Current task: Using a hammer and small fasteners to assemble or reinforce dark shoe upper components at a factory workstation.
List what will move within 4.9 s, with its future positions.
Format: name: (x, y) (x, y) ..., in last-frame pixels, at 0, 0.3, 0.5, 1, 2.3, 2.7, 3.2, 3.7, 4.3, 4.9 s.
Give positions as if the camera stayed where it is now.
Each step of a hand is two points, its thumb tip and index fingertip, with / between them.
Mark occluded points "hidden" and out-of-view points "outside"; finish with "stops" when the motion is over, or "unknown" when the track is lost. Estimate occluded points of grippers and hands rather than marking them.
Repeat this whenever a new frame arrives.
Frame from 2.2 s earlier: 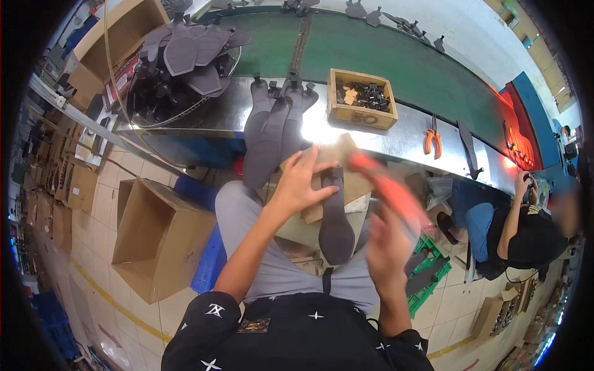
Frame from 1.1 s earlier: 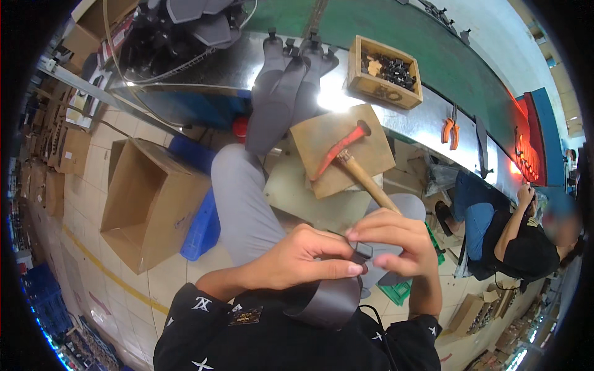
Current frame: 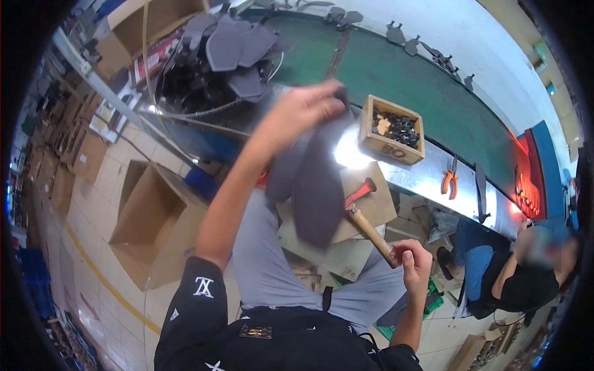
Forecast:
red-headed hammer with wooden handle: (356, 215) (356, 215) (356, 215) (356, 215) (356, 215) (356, 215) (356, 215) (356, 215) (394, 243) (419, 264)
dark gray heeled shoe sole: (318, 181) (313, 127) (315, 124) (366, 196) (401, 301) (401, 298) (423, 266) (425, 298) stops
dark gray heeled shoe sole: (481, 192) (481, 192) (481, 192) (481, 192) (481, 192) (481, 192) (481, 192) (481, 192) (366, 197) (336, 216)
left hand: (342, 105)/(336, 100) (316, 147)/(284, 121) (320, 137)/(299, 124) (358, 198)/(354, 183) (356, 333)/(361, 321) (353, 331)/(360, 315) (397, 279)/(414, 257) (397, 274)/(410, 254) (398, 210)/(395, 169) (357, 190)/(350, 162)
right hand: (404, 250)/(395, 247) (423, 263)/(413, 265) (425, 261)/(415, 263) (432, 187)/(452, 157) (436, 274)/(424, 215) (433, 270)/(435, 208) (424, 274)/(427, 258) (471, 253)/(473, 255) (425, 275)/(410, 237) (401, 286)/(411, 280)

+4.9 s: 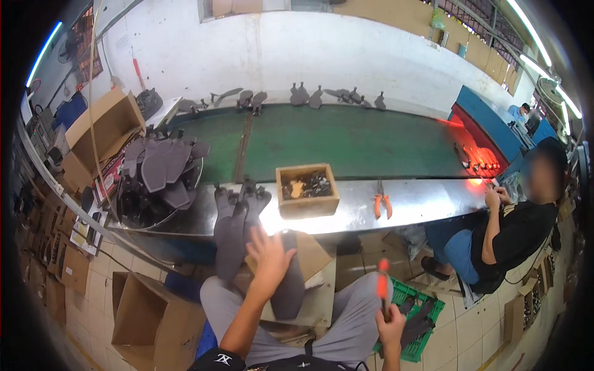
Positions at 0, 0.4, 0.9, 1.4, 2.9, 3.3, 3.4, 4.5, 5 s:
red-headed hammer with wooden handle: (383, 288) (417, 297) (391, 282) (385, 249) (285, 235) (315, 244) (302, 246) (305, 253) (290, 263)
dark gray heeled shoe sole: (289, 278) (281, 278) (281, 278) (281, 278) (299, 290) (297, 292) (297, 293) (299, 291) (298, 358)
left hand: (293, 251)/(279, 231) (315, 179)/(317, 174) (320, 182)/(320, 178) (322, 265)/(328, 261) (291, 250)/(288, 239) (294, 251)/(294, 242) (293, 251)/(294, 242) (294, 257)/(290, 241) (299, 328)/(307, 330)
right hand: (378, 313)/(386, 304) (398, 303)/(398, 305) (374, 288)/(374, 287) (352, 271)/(347, 252) (300, 249)/(296, 240) (320, 276)/(324, 251) (311, 276)/(313, 250) (314, 272)/(316, 254) (313, 282)/(301, 264)

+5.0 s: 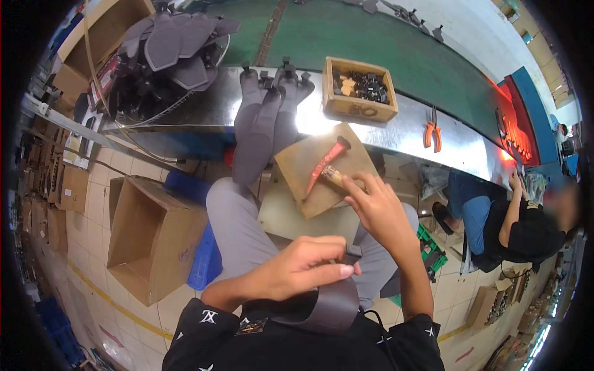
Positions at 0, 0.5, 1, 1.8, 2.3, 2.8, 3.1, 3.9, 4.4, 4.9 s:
red-headed hammer with wooden handle: (332, 174) (357, 189) (357, 189) (357, 189) (357, 189) (357, 189) (357, 189) (331, 214) (352, 234) (352, 234)
dark gray heeled shoe sole: (330, 304) (339, 331) (306, 250) (281, 99) (262, 90) stops
dark gray heeled shoe sole: hidden hidden hidden hidden hidden hidden hidden hidden (470, 134) (395, 203)
square tan board: (327, 170) (327, 170) (327, 170) (327, 170) (327, 170) (327, 170) (332, 170) (324, 182) (320, 183) (328, 187)
left hand: (347, 271)/(351, 272) (365, 312)/(367, 321) (333, 193)/(348, 184) (274, 113)/(239, 100) (254, 92)/(239, 88) (334, 102)/(319, 101) (325, 137)/(318, 135) (342, 153)/(341, 148) (297, 149)/(300, 138) (398, 214)/(417, 173)
right hand: (352, 202)/(344, 177) (376, 298)/(367, 281) (379, 235)/(378, 213) (364, 213)/(363, 203) (333, 189)/(332, 183) (347, 204)/(346, 202) (379, 179)/(374, 177) (353, 217)/(360, 201) (472, 153)/(480, 150) (417, 206)/(404, 202)

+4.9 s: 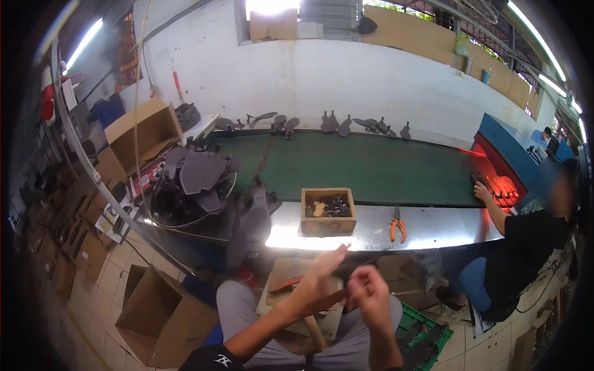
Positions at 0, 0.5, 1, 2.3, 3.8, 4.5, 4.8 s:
red-headed hammer with wooden handle: (302, 301) (305, 293) (412, 326) (401, 291) (311, 271) (321, 275) (323, 276)
dark gray heeled shoe sole: (342, 281) (243, 327) (306, 297) (327, 269) (307, 313) stops
left hand: (349, 290)/(344, 255) (205, 295)/(213, 266) (318, 248)/(307, 229) (331, 303)/(311, 308) (311, 276)/(310, 265) (311, 278)/(310, 269) (313, 280)/(310, 262)
right hand: (356, 278)/(349, 279) (316, 314)/(329, 292) (382, 337)/(390, 333) (356, 304)/(357, 287) (317, 276)/(318, 268) (324, 293)/(328, 279) (324, 294)/(327, 276)

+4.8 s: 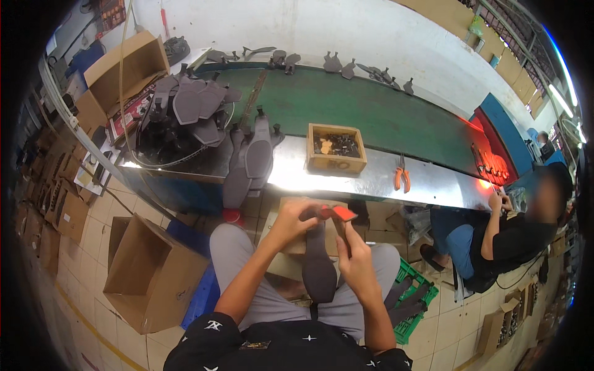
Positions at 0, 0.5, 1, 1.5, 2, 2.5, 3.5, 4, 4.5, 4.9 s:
red-headed hammer with wooden handle: (340, 219) (346, 221) (368, 204) (317, 234) stops
orange-handled pliers: (402, 173) (402, 173) (402, 173) (402, 173) (403, 169) (393, 230) (369, 257) (375, 260) (382, 267) (376, 266)
dark gray heeled shoe sole: (318, 261) (316, 257) (317, 261) (319, 296) (312, 299) (332, 292) (337, 298) (331, 299) stops
small black heel tip: hidden hidden (318, 228) (332, 268) (319, 260) (336, 251) (341, 255) (340, 255) (341, 261) (335, 258)
left hand: (321, 223)/(318, 203) (317, 228)/(304, 187) (315, 237)/(318, 229) (330, 284)/(336, 283) (319, 275)/(326, 277) (337, 262)/(342, 263) (341, 268)/(344, 269) (342, 267)/(333, 273) (342, 272)/(350, 283) (337, 269)/(341, 277)
right hand: (340, 239)/(345, 220) (347, 241)/(352, 219) (367, 220)/(370, 205) (336, 267)/(328, 245) (394, 172)/(405, 174) (385, 241)/(379, 237) (377, 276)/(373, 255) (380, 279)/(377, 260) (379, 288)/(392, 271) (368, 288)/(389, 279)

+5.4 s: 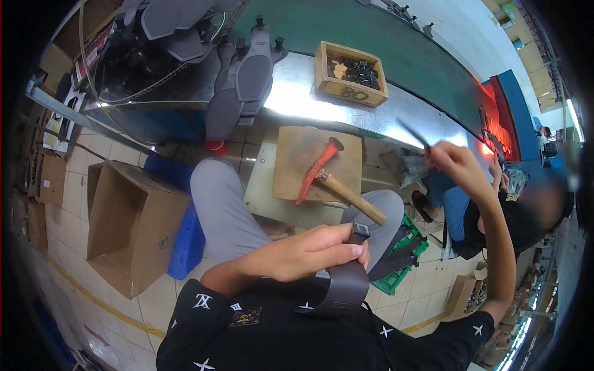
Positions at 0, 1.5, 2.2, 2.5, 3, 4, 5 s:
orange-handled pliers: (422, 143) (415, 125) stops
dark gray heeled shoe sole: (345, 286) (376, 288) (389, 268) (394, 260) (379, 290) (401, 252) (391, 251)
small black heel tip: (360, 231) (392, 247) (393, 246) (393, 246) (394, 245) hidden hidden
left hand: (360, 249)/(360, 262) (388, 263)/(384, 281) (387, 273)/(388, 252) (382, 266)/(381, 250) (395, 259)/(391, 277) (410, 251)/(417, 214) (395, 246)/(401, 226)
right hand: (432, 153)/(433, 165) (422, 250)/(378, 249) (396, 265)/(390, 235) (392, 260)/(383, 238) (408, 259)/(392, 224) (413, 245)/(410, 247) (405, 245)/(404, 249)

